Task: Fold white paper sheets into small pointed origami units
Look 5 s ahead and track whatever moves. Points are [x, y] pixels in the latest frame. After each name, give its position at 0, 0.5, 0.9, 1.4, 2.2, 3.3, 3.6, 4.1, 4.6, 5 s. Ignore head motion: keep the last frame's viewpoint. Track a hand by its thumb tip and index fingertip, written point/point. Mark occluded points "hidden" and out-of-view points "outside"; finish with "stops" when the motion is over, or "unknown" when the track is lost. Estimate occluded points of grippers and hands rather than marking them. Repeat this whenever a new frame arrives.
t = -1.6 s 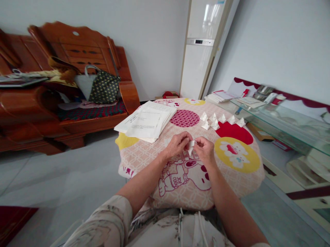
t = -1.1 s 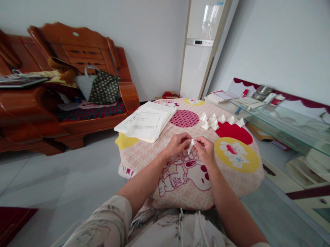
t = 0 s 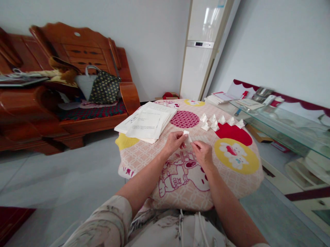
left hand: [189, 134]/[186, 142] [190, 136]/[190, 139] [192, 140]/[189, 141] [193, 142]/[193, 139] [191, 143]/[191, 142] [190, 138]/[187, 141] [188, 139]/[186, 137] [182, 130]/[184, 134] [184, 129]/[189, 133] [189, 137]/[186, 132]
right hand: [192, 143]/[191, 148] [195, 139]/[193, 144] [194, 140]/[192, 145] [194, 140]/[191, 144] [193, 142]/[192, 139] [188, 146]/[186, 138] [187, 147]/[185, 140] [187, 146]/[185, 146] [198, 138]/[198, 143] [192, 142]/[191, 146]

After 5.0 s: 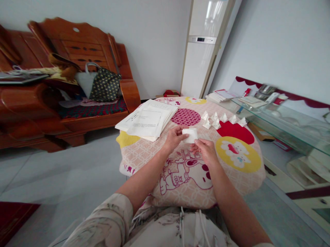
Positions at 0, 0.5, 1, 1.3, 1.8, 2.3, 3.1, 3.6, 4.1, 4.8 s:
small folded white paper: [190, 135] [191, 141] [191, 146] [192, 147] [191, 147] [190, 145] [190, 145] [191, 148] [202, 145] [200, 144]
left hand: [190, 135]/[188, 130] [192, 141]/[191, 135] [193, 141]/[192, 139] [193, 141]/[192, 140] [193, 140]/[190, 140] [192, 138]/[188, 139] [192, 139]/[189, 139] [193, 141]/[193, 133] [194, 142]/[193, 142] [193, 144]/[192, 143]
right hand: [193, 140]/[193, 144] [197, 140]/[197, 135] [197, 141]/[197, 143] [197, 141]/[198, 143] [198, 140]/[199, 141] [195, 141]/[195, 143] [196, 139]/[195, 143] [193, 142]/[193, 144] [205, 139]/[206, 140] [203, 139]/[204, 140]

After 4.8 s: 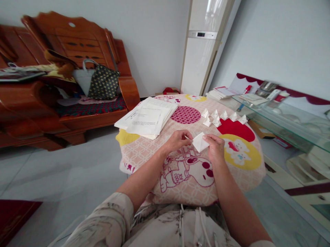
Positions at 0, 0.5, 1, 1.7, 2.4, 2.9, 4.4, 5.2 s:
small folded white paper: [200, 142] [198, 144] [198, 144] [199, 142] [198, 140] [200, 140] [191, 136] [190, 141]
left hand: [193, 142]/[192, 141] [189, 141]/[189, 144] [196, 139]/[192, 144] [196, 142]/[193, 145] [199, 142]/[195, 146] [200, 146]/[197, 152] [190, 133]/[186, 137] [184, 134]/[183, 137]
right hand: [203, 137]/[204, 138] [200, 138]/[199, 139] [200, 137]/[199, 138] [202, 136]/[203, 137] [202, 136]/[202, 136] [203, 136]/[204, 137] [196, 137]/[194, 142] [195, 144]/[197, 148]

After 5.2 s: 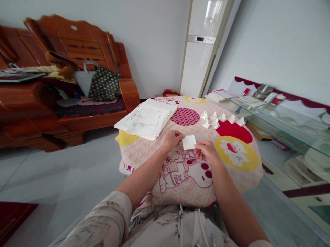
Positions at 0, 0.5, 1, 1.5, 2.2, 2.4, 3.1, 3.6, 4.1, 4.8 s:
left hand: [184, 135]/[182, 139] [189, 146]/[194, 141] [190, 148]/[194, 144] [191, 146]/[192, 147] [189, 140]/[189, 143] stops
right hand: [194, 145]/[196, 149] [193, 145]/[194, 148] [198, 147]/[196, 147] [196, 146]/[197, 150] [197, 143]/[200, 146] stops

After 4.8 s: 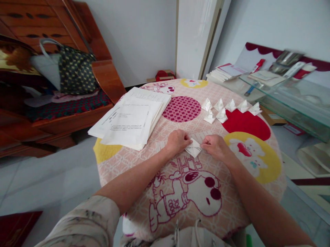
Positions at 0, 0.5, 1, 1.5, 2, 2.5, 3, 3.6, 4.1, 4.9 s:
left hand: [190, 141]/[188, 142] [190, 141]/[188, 142] [188, 144]/[187, 143] [184, 145]/[186, 143] [186, 145]/[187, 143] [184, 144]/[187, 143] [186, 146]/[191, 144] [188, 151]/[194, 148] [194, 151]/[193, 148] [193, 143]/[189, 145]
right hand: [202, 144]/[204, 148] [196, 145]/[196, 148] [193, 146]/[191, 142] [193, 146]/[191, 142] [193, 146]/[191, 142] [193, 146]/[191, 142] [197, 146]/[193, 142] [207, 143]/[205, 141] [206, 144]/[199, 139] [194, 142]/[198, 148]

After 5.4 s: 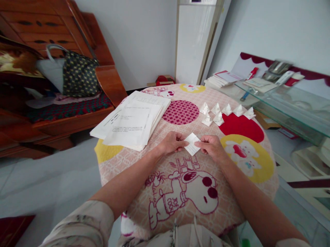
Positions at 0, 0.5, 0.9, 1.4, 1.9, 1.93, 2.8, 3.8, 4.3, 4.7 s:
small folded white paper: [192, 144] [193, 138] [189, 135] [189, 143] [184, 148] [184, 148] [185, 145] stops
left hand: [190, 144]/[182, 146] [192, 139]/[186, 140] [189, 135]/[186, 137] [187, 138]/[185, 143] [185, 139]/[189, 137] [184, 139]/[188, 137] [178, 149]/[180, 148] [180, 144]/[178, 147] stops
right hand: [195, 143]/[201, 148] [197, 138]/[206, 145] [196, 138]/[199, 146] [198, 143]/[194, 134] [190, 152]/[189, 157] [190, 152]/[190, 157] [192, 145]/[193, 149] [192, 144]/[193, 147] [194, 145]/[195, 147] [193, 143]/[194, 144]

